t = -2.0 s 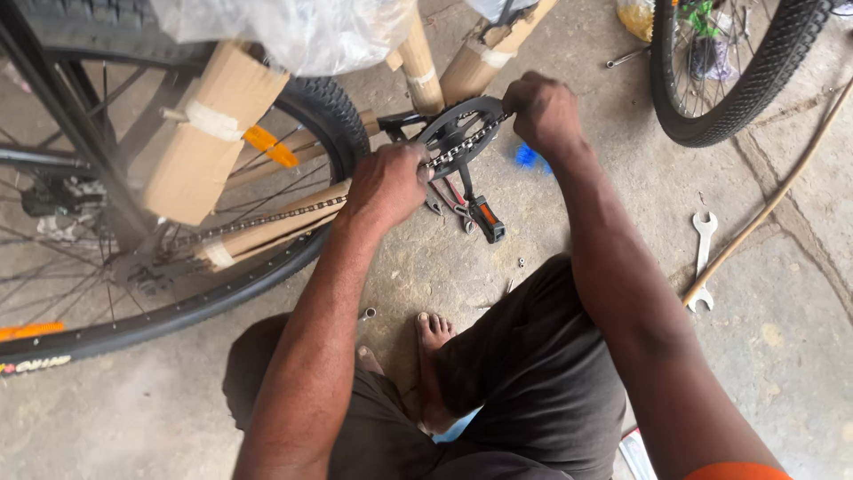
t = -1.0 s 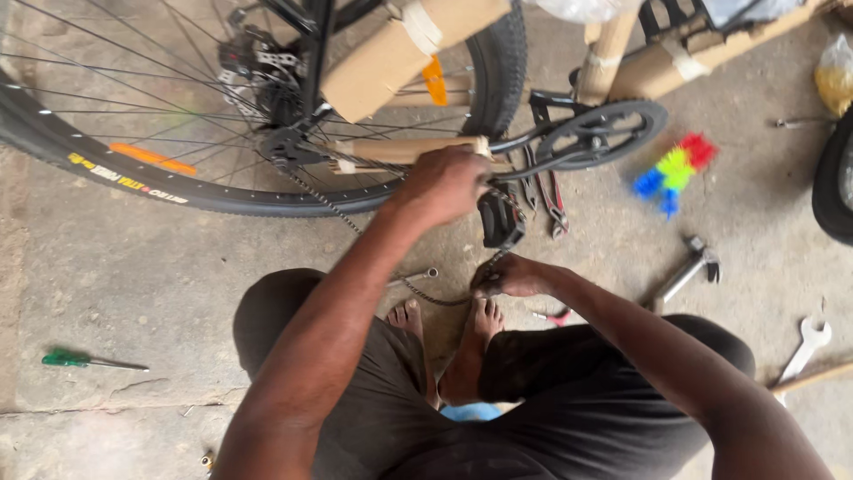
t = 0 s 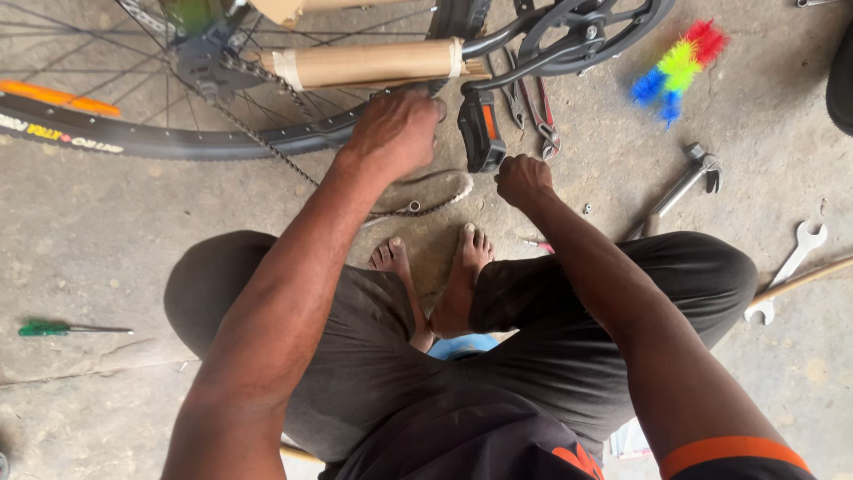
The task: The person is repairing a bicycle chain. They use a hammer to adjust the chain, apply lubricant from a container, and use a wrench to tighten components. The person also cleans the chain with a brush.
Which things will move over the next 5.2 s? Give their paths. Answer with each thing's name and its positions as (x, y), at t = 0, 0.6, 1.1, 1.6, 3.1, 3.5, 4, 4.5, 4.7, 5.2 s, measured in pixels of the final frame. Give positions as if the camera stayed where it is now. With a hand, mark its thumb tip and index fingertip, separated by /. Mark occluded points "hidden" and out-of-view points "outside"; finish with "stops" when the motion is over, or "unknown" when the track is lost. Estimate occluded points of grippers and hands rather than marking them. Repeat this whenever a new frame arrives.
bicycle chain: (320, 184) (306, 112) (306, 112) (306, 112) hidden hidden hidden hidden hidden hidden
bicycle front wheel: (841, 80) (841, 80) (841, 80) (841, 80) (841, 80) (841, 80) (841, 80) outside outside outside
left hand: (412, 130)/(427, 118) (436, 146)/(436, 142) (743, 181)/(740, 152) (729, 183)/(731, 177) (686, 233)/(681, 212) (701, 185)/(693, 170) (810, 174)/(803, 118) outside outside (759, 68)/(765, 32)
right hand: (496, 177)/(509, 174) (487, 167)/(488, 152) outside (671, 303)/(669, 290) (656, 363)/(666, 363) (667, 324)/(667, 320) (714, 251)/(746, 250) (702, 257)/(735, 258) (705, 265)/(730, 264) (744, 235)/(738, 237)

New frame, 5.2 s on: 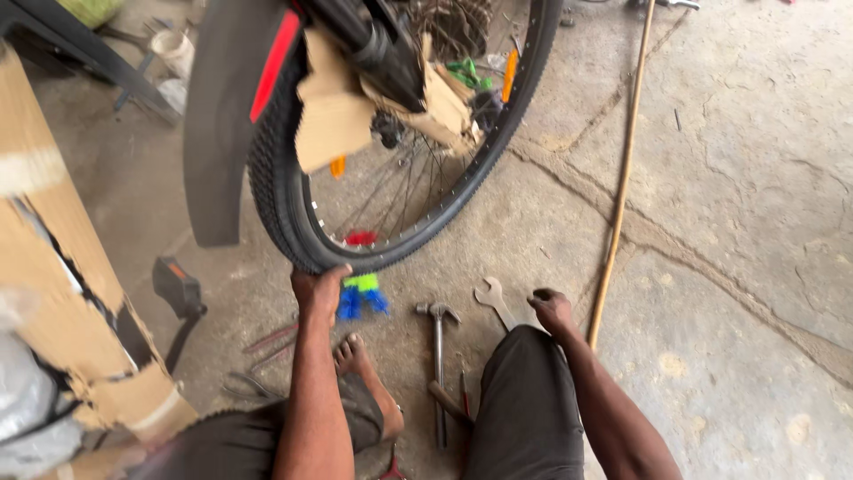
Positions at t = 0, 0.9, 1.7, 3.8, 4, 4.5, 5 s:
bicycle front wheel: (400, 127) (406, 80) (280, 65) (312, 225) stops
grimy brown jar: hidden hidden hidden (431, 7) (444, 91) (452, 253) (475, 240)
left hand: (348, 270)/(327, 250) (343, 251)/(317, 229) (276, 237)/(239, 231) (410, 210)/(399, 197) (409, 205)/(397, 191) (430, 219)/(422, 217) outside
right hand: (525, 290)/(532, 284) (392, 94)/(430, 50) (268, 36)/(277, 3) (375, 18)/outside (452, 97)/(443, 108) (449, 271)/(485, 239) (469, 260)/(491, 209)

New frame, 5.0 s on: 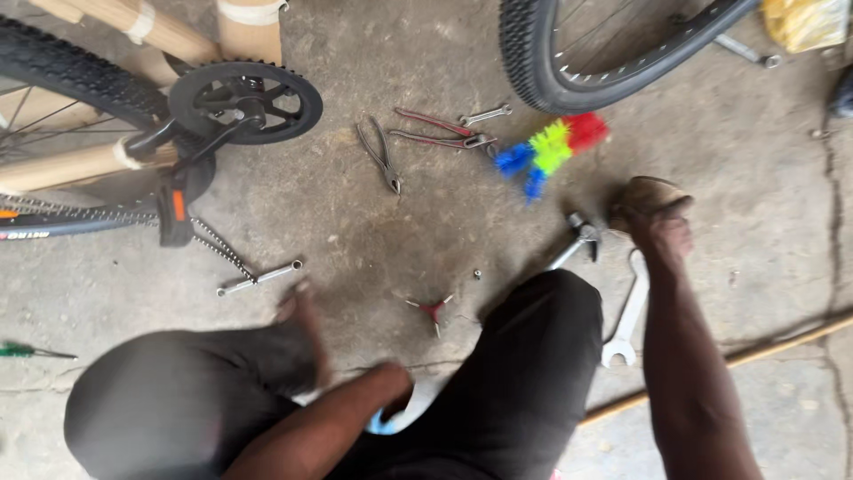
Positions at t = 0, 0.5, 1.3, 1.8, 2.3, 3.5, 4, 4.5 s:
bicycle chain: (200, 229) (200, 229) (200, 229) (200, 229) (200, 229) (200, 229) (200, 229) (185, 208)
grimy brown jar: (646, 204) (690, 164) (445, 192) (432, 217) stops
round brown jar lid: (662, 189) (715, 143) (457, 213) (428, 213) stops
steel claw hammer: (570, 248) (570, 248) (570, 248) (570, 248) (570, 248) (482, 151) (306, 121) (351, 185)
dark-handled club hammer: hidden (515, 286) (515, 286) (515, 286) (542, 265) (397, 238) (238, 208) (344, 215)
left hand: (424, 352)/(417, 347) (423, 366)/(421, 362) (353, 235)/(357, 227) (261, 216)/(257, 200) (315, 192)/(325, 188) (227, 121)/(235, 113) (114, 139)/(116, 106) (195, 194)/(201, 181)
right hand: (618, 213)/(699, 199) (646, 169)/(738, 139) (405, 218)/(428, 193) (429, 176)/(450, 171) (548, 233)/(575, 242) (496, 167)/(493, 176) (285, 135)/(296, 145) (358, 181)/(384, 197)

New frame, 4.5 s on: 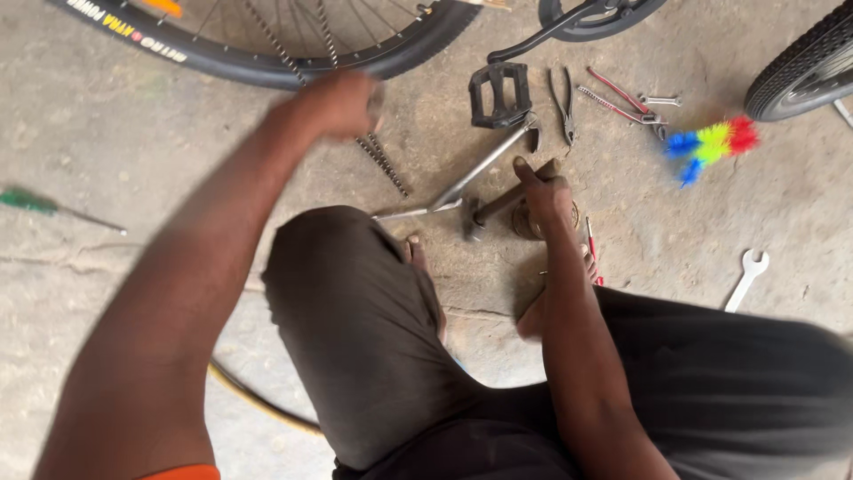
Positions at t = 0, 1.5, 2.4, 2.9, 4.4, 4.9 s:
bicycle chain: (363, 136) (333, 143) (323, 152) (324, 144) (332, 155) (329, 141)
black pedal and crank: (500, 95) (500, 95) (500, 95) (500, 95) (480, 85) (537, 87)
left hand: (372, 123)/(376, 108) (420, 177)/(413, 176) (410, 157)/(400, 162) (407, 149)/(405, 154) (409, 152)/(398, 145) (407, 150)/(398, 147)
right hand: (521, 168)/(529, 191) (426, 168)/(426, 169) (443, 164)/(432, 153) (420, 174)/(429, 181) (530, 134)/(506, 141) (541, 111)/(554, 116)

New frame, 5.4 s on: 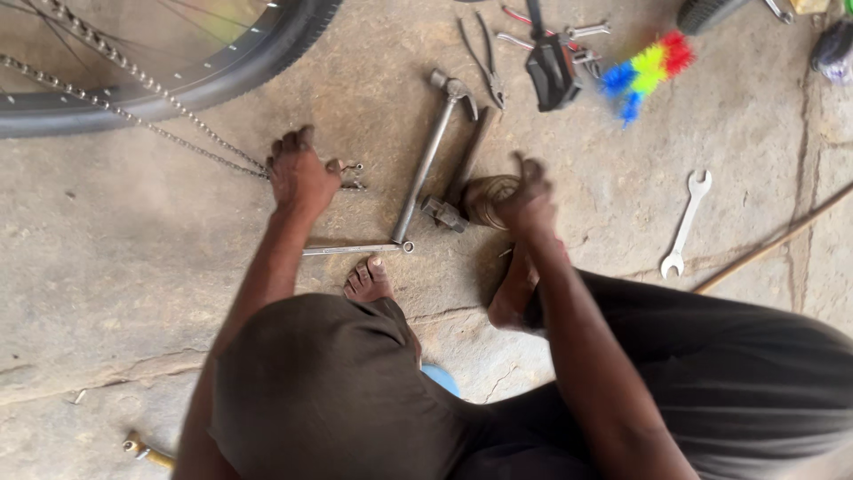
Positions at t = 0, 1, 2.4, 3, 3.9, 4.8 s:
bicycle chain: (220, 147) (130, 161) stops
grimy brown jar: (488, 201) (477, 237) (446, 207) (403, 211) (445, 232) (424, 224)
round brown jar lid: (503, 201) (521, 152) (485, 183) (472, 184) hidden hidden
left hand: (337, 165)/(309, 127) (393, 118)/(382, 52) (380, 117)/(426, 100) (363, 118)/(407, 93) (318, 107)/(396, 86) (354, 115)/(406, 86)
right hand: (478, 202)/(516, 161) (483, 117)/(498, 74) (485, 225)/(450, 197) (467, 202)/(434, 169) (457, 129)/(458, 109) (430, 189)/(422, 177)

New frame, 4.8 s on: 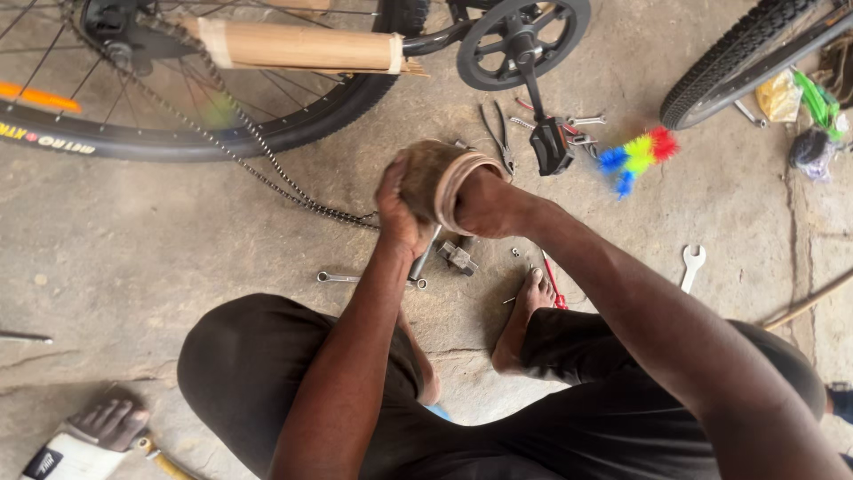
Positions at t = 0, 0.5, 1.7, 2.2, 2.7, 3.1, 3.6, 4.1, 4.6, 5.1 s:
grimy brown jar: (444, 184) (490, 230) (492, 200) stops
left hand: (399, 158)/(434, 147) (472, 186)/(467, 217) (500, 240)/(489, 155) stops
right hand: (446, 220)/(441, 212) (471, 240)/(463, 237) (512, 180)/(492, 193) (532, 200)/(503, 180) (514, 180)/(498, 185) (517, 211)/(500, 187) (521, 158)/(497, 188) (529, 200)/(511, 195) (517, 185)/(506, 190) (523, 205)/(515, 200)

